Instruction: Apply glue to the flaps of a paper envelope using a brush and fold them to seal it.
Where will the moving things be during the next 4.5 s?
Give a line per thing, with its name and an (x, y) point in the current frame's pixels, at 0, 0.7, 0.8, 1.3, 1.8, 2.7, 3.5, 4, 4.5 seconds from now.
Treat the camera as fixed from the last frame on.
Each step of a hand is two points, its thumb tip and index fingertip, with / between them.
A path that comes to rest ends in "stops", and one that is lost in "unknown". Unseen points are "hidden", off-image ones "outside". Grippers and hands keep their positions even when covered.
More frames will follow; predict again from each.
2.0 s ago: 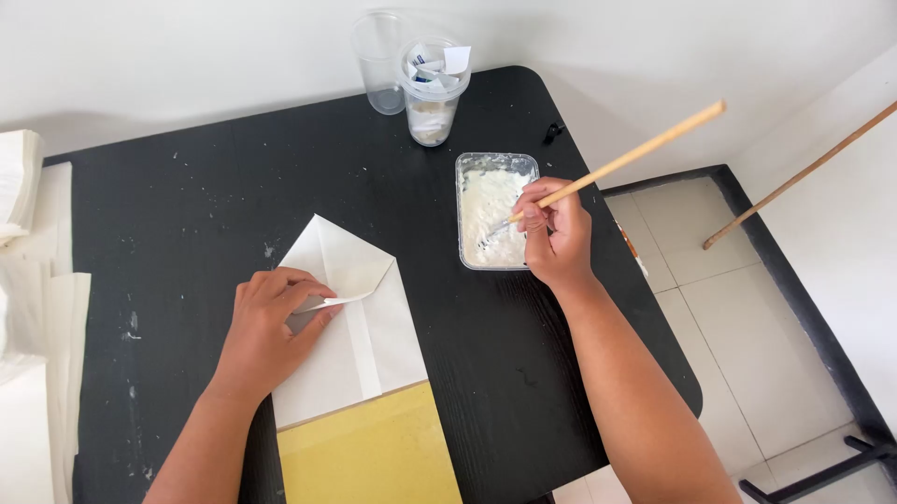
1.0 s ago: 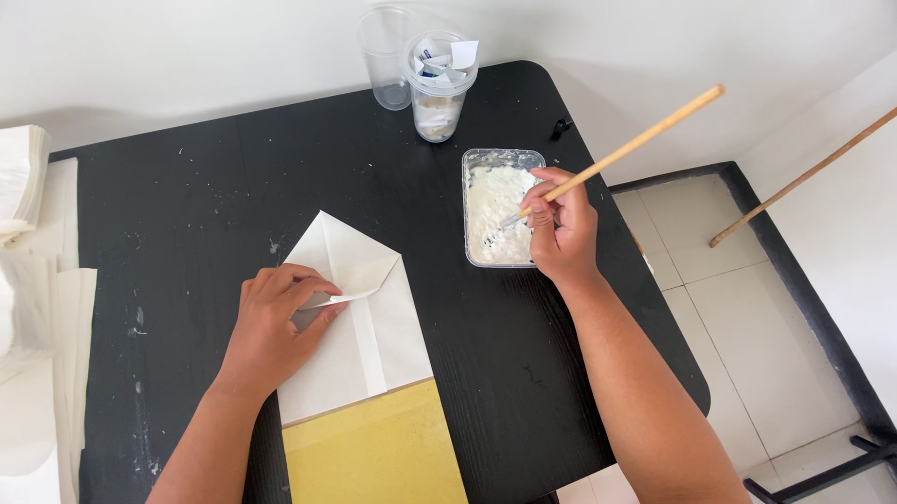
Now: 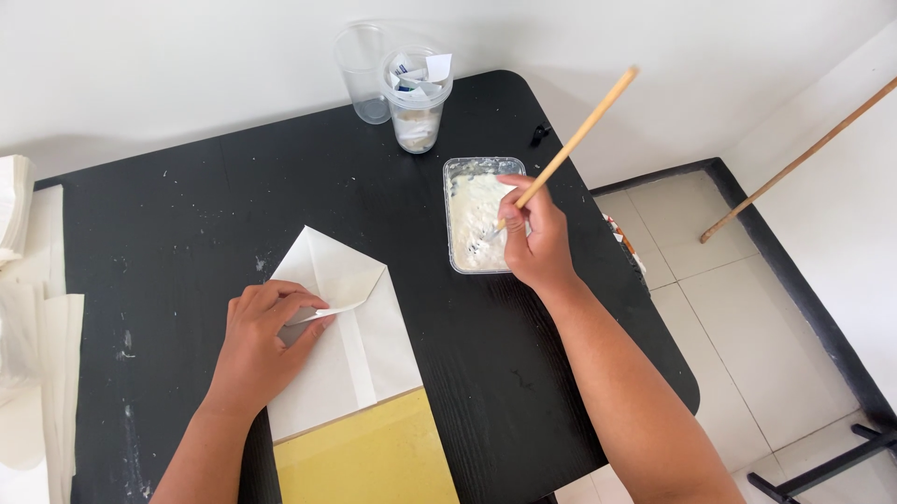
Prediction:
long wooden glue brush: (561, 157) (624, 150) (628, 158) (516, 198) (394, 204) (404, 207) (387, 217) (373, 222) (489, 264)
white paper envelope with yellow card insert: (346, 375) (347, 375) (346, 375) (345, 382) (350, 387) (343, 382) (360, 387) (354, 397) (354, 404)
left hand: (321, 321)/(323, 311) (319, 320)/(322, 310) (320, 322)/(323, 311) (326, 345)/(331, 322) (312, 317)/(322, 311) (342, 332)/(287, 275) (300, 274)/(274, 242) (296, 284)/(267, 251) (287, 285)/(269, 259)
right hand: (506, 203)/(500, 178) (539, 183)/(543, 182) (532, 187)/(542, 186) (445, 252)/(454, 228) (372, 221)/(374, 218) (371, 227)/(377, 227) (383, 219)/(373, 225) (366, 236)/(358, 240) (403, 273)/(397, 250)

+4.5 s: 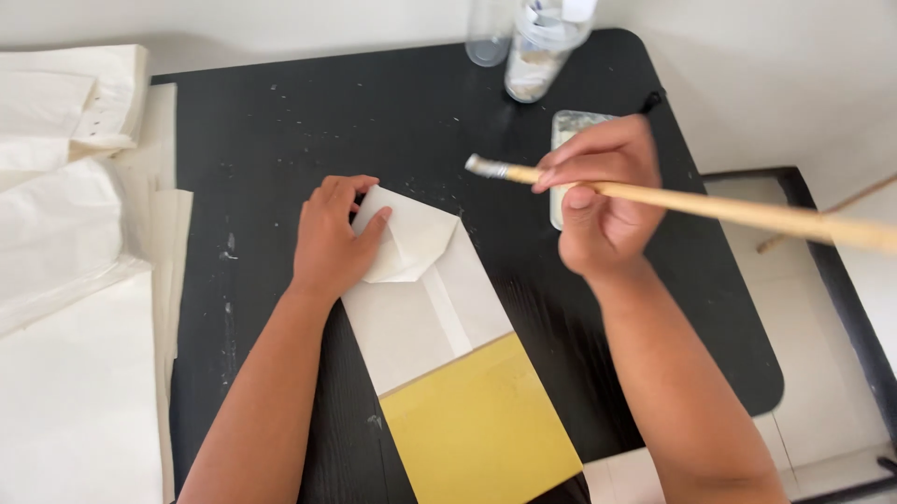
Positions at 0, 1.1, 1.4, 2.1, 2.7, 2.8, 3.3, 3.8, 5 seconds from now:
long wooden glue brush: (673, 202) (537, 160) (532, 166) (507, 167) (502, 166) (509, 168) (506, 182) (533, 171) (534, 188)
white paper envelope with yellow card insert: (436, 340) (436, 338) (435, 330) (437, 328) (437, 329) (439, 329) (442, 332) (441, 318) (442, 318)
left hand: (387, 214)/(374, 186) (393, 264)/(419, 254) (432, 314)/(423, 269) (472, 347)/(438, 284) (488, 384)/(454, 295) (486, 377)/(455, 293) (489, 377)/(459, 300) (491, 378)/(463, 281) (488, 376)/(455, 289)
right hand: (582, 197)/(550, 181) (510, 166)/(498, 170) (457, 196)/(475, 183) (431, 220)/(440, 203) (423, 228)/(434, 211) (426, 227)/(436, 209) (422, 235)/(429, 216) (440, 220)/(446, 202) (433, 225)/(435, 211)

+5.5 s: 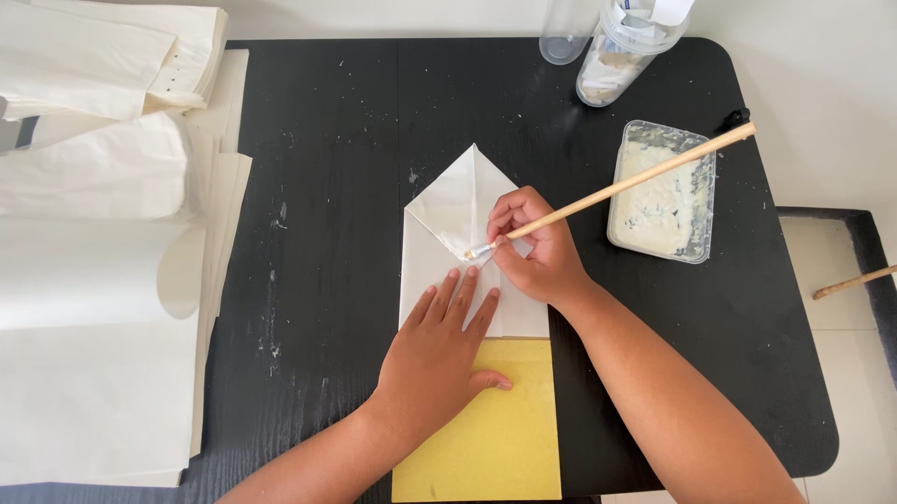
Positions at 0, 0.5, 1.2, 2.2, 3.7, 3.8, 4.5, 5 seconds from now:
long wooden glue brush: (610, 192) (612, 184) (603, 177) (611, 161) (591, 151) (607, 146) (614, 149) (615, 199)
left hand: (512, 384)/(495, 292) (513, 385)/(493, 293) (509, 386)/(492, 292) (435, 243)/(478, 235) (431, 257)/(473, 243) (432, 256)/(473, 243) (430, 257)/(470, 246) (419, 234)/(463, 225)
right hand: (495, 236)/(495, 225) (501, 236)/(499, 226) (514, 198)/(520, 185) (531, 198)/(537, 187) (499, 212)/(513, 208) (515, 202)/(528, 198) (509, 210)/(522, 202) (497, 223)/(499, 207)

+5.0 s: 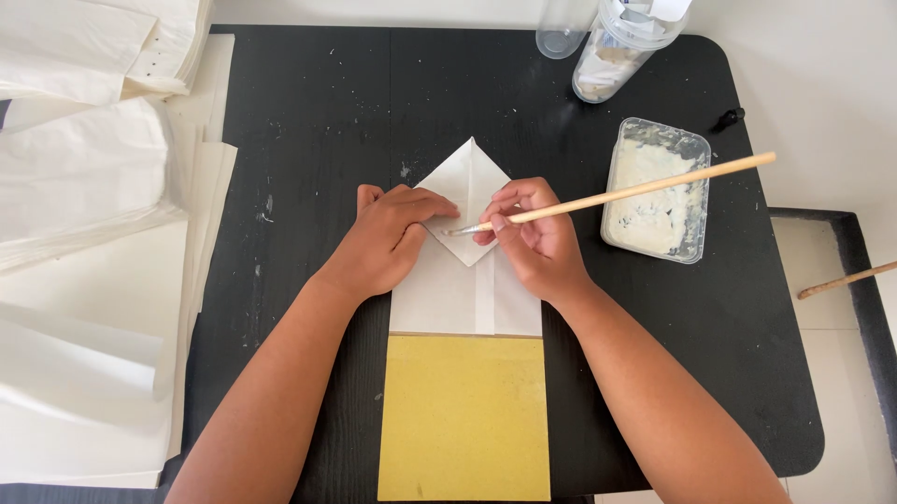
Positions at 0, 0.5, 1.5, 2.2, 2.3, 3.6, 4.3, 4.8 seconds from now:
long wooden glue brush: (612, 196) (628, 167) (626, 137) (603, 153) (591, 155) (605, 156) (626, 144) (636, 273)
left hand: (413, 229)/(457, 221) (417, 236)/(463, 234) (421, 242)/(464, 240) (420, 241)/(465, 240) (420, 241)/(465, 240) (420, 242)/(466, 237) (418, 244)/(465, 237) (447, 239)/(467, 200)
right hand: (493, 219)/(495, 202) (523, 204)/(526, 187) (525, 192)/(532, 184) (505, 206)/(512, 187) (504, 205)/(512, 188) (500, 209)/(510, 192) (525, 192)/(531, 185) (585, 198)/(563, 185)

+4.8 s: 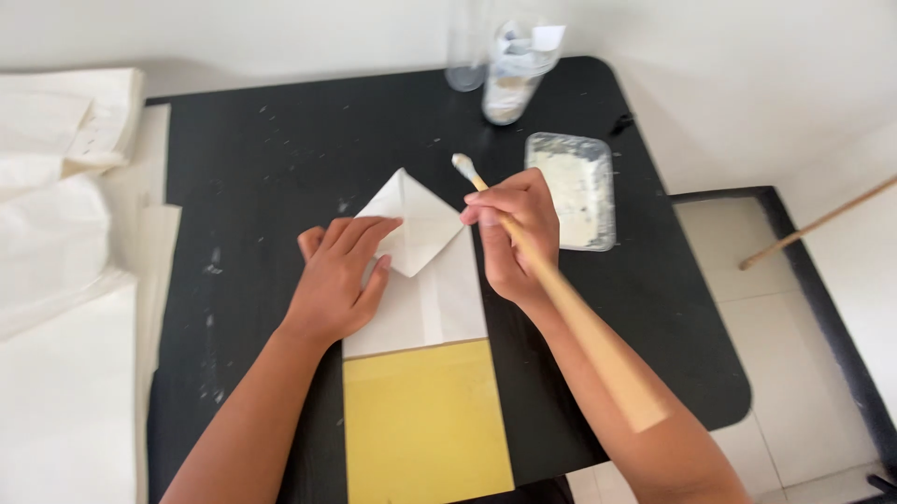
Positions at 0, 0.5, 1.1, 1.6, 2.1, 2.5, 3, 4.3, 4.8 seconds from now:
long wooden glue brush: (540, 266) (640, 204) (575, 199) stops
white paper envelope with yellow card insert: (415, 328) (417, 321) (418, 320) (418, 320) (419, 330) (417, 330) (417, 332) (429, 341) (431, 341)
left hand: (384, 263)/(398, 225) (397, 262)/(402, 228) (396, 261)/(400, 230) (384, 267)/(391, 228) (373, 272)/(393, 242) (391, 272)/(394, 251) (391, 240)/(396, 221) (399, 280)/(367, 219) (408, 282)/(403, 252)
right hand: (484, 209)/(466, 200) (628, 169)/(617, 141) (573, 180)/(568, 157) (549, 197)/(548, 169) (444, 259)/(424, 231) (434, 265)/(425, 251) (432, 247)/(431, 235) (438, 265)/(416, 243) (436, 262)/(419, 248)

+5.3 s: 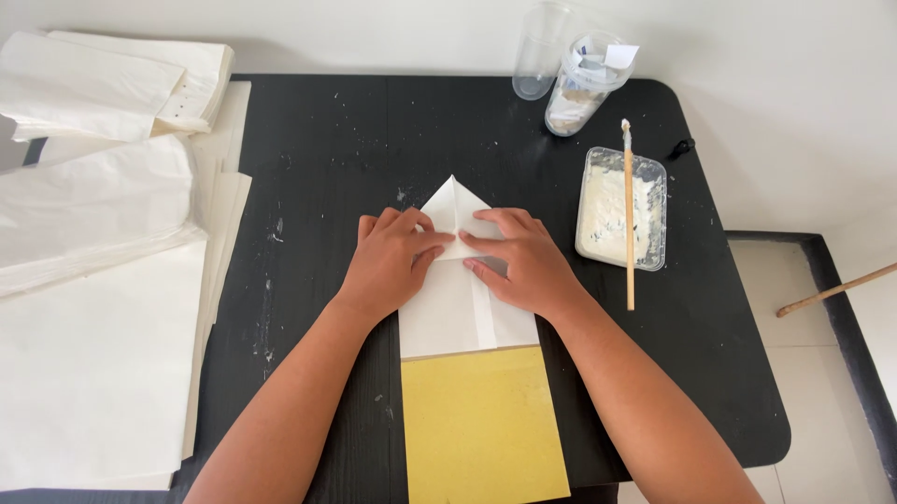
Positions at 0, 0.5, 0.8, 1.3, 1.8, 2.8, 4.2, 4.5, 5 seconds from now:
white paper envelope with yellow card insert: (468, 333) (469, 334) (469, 334) (469, 336) (467, 336) (480, 364) stops
left hand: (436, 249)/(444, 247) (447, 261)/(448, 241) (433, 253)/(417, 259) (439, 255)/(421, 256) (425, 259)/(418, 217) (456, 278)/(444, 225) (458, 261)/(455, 235) (457, 260)/(467, 250) (461, 257)/(465, 238)
right hand: (471, 263)/(459, 242) (471, 261)/(458, 239) (490, 253)/(493, 257) (490, 251)/(494, 258) (492, 247)/(486, 240) (476, 266)/(507, 203) (464, 281)/(484, 215) (460, 279)/(482, 217) (475, 264)/(493, 210)

